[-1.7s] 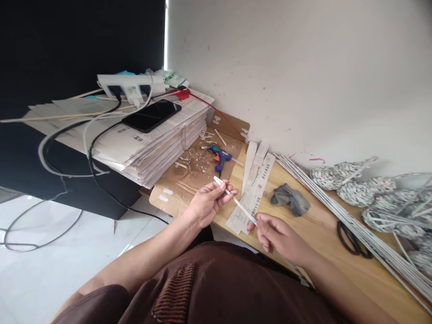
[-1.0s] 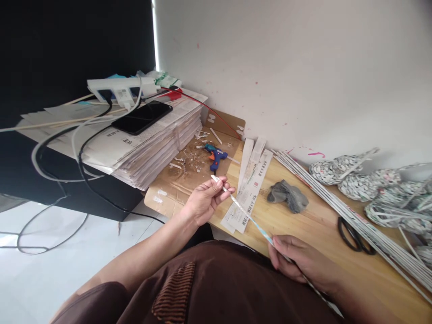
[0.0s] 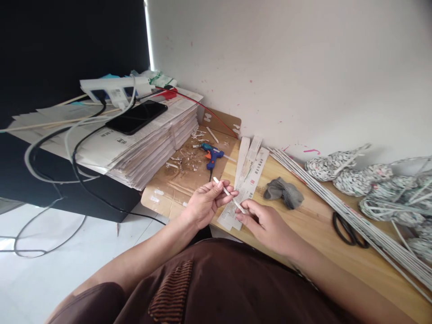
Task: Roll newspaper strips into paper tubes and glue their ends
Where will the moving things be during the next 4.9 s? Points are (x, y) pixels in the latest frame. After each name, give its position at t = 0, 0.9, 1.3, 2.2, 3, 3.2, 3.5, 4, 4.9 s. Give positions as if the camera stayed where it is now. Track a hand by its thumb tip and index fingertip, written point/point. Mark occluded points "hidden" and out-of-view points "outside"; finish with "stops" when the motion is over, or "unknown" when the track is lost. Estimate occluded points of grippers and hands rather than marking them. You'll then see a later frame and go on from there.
thin rolled newspaper tube: (246, 213) (253, 223) (251, 218) (246, 215) (242, 212) (237, 207) (234, 203) (246, 214) (249, 225)
left hand: (223, 184)/(228, 184) (221, 177)/(226, 180) (216, 172)/(220, 178) (205, 168)/(211, 172) (206, 174)/(212, 179) (206, 175)/(212, 179) (206, 174)/(212, 179) (204, 173)/(209, 176) (209, 175)/(215, 180)
right hand: (239, 214)/(244, 219) (244, 206)/(242, 224) (247, 208)/(242, 229) (260, 227)/(251, 237) (236, 216)/(241, 220) (234, 208)/(240, 217) (233, 206)/(235, 207) (246, 220)/(243, 223) (229, 198)/(228, 216)

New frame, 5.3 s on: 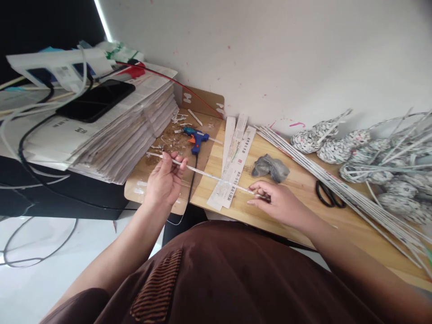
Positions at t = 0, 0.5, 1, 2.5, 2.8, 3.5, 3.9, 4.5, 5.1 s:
thin rolled newspaper tube: (224, 183) (223, 182) (230, 190) (219, 185) (221, 186) (221, 184) (220, 185) stops
left hand: (166, 152)/(175, 155) (165, 150)/(174, 153) (176, 154)/(185, 157) (182, 157)/(190, 161) (178, 156)/(187, 160) (165, 150)/(174, 154) (161, 149)/(172, 153) (164, 150)/(174, 152) (168, 153)/(177, 156)
right hand: (249, 200)/(250, 193) (261, 199)/(259, 217) (239, 196)/(241, 206) (213, 185)/(216, 189) (215, 188)/(218, 192) (245, 205)/(249, 203) (248, 203)/(252, 207) (247, 201)/(245, 212) (213, 193)/(219, 192)

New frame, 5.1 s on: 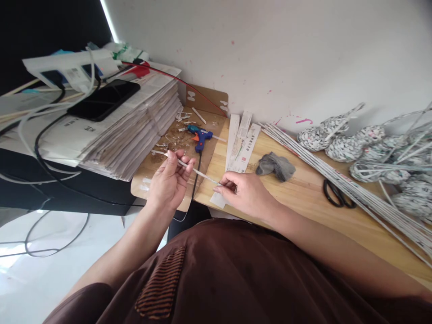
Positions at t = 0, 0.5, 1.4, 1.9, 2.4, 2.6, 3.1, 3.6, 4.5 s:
left hand: (172, 150)/(181, 153) (162, 147)/(173, 149) (153, 141)/(164, 141) (152, 142)/(163, 142) (155, 143)/(166, 144) (154, 145)/(164, 144) (156, 144)/(166, 146) (164, 147)/(175, 151) (161, 146)/(172, 148)
right hand: (216, 190)/(222, 189) (250, 203)/(256, 212) (245, 200)/(246, 225) (248, 196)/(247, 218) (242, 195)/(246, 216) (244, 194)/(252, 223) (238, 195)/(238, 205) (230, 197)/(232, 205) (244, 197)/(243, 214)

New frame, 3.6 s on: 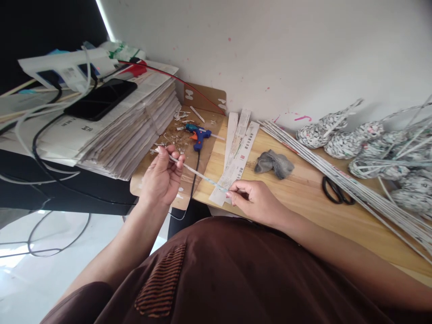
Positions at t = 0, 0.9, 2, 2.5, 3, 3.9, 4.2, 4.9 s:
left hand: (161, 145)/(173, 149) (159, 145)/(170, 146) (159, 144)/(168, 146) (159, 146)/(170, 147) (163, 144)/(173, 146) (172, 150)/(181, 152) (175, 151)/(183, 153) (164, 148)/(174, 149)
right hand: (228, 195)/(231, 202) (242, 194)/(241, 212) (240, 197)/(244, 218) (239, 199)/(243, 204) (243, 201)/(245, 228) (222, 188)/(225, 194) (220, 189)/(223, 190) (237, 199)/(239, 194)

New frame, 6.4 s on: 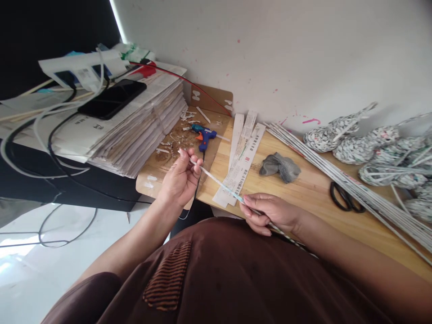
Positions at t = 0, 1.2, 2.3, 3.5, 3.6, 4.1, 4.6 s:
thin rolled newspaper tube: (237, 196) (229, 190) (232, 189) (241, 205) (238, 202) (241, 205) (240, 204)
left hand: (183, 148)/(192, 152) (192, 153)/(200, 157) (197, 156)/(205, 159) (201, 158)/(208, 163) (202, 159)/(208, 163) (211, 167)/(214, 164) (214, 172)/(214, 163)
right hand: (244, 195)/(248, 216) (230, 189)/(229, 202) (224, 193)/(229, 195) (225, 184)/(227, 204) (224, 183)/(221, 200) (221, 182)/(221, 197) (224, 178)/(222, 195)

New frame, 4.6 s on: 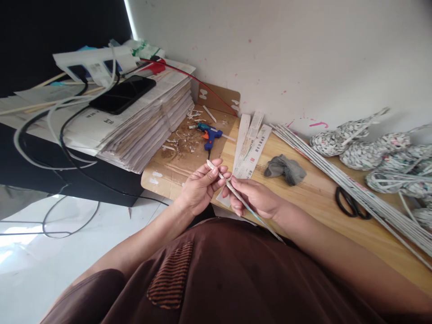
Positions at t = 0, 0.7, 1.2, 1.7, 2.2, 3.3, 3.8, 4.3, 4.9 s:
thin rolled newspaper tube: (246, 204) (246, 205) (245, 202) (231, 185) (228, 183) (217, 179) (217, 178) (233, 199) (214, 180)
left hand: (220, 171)/(220, 162) (219, 169)/(219, 169) (218, 169)/(218, 165) (217, 170)/(218, 166) (215, 167)/(215, 164) (204, 167)/(204, 163) stops
right hand: (230, 178)/(227, 195) (228, 182)/(228, 195) (228, 181)/(228, 196) (226, 184)/(228, 193) (223, 185)/(230, 193) (213, 180)/(216, 189) (209, 180)/(214, 189) (212, 172)/(216, 186) (208, 179)/(211, 190)

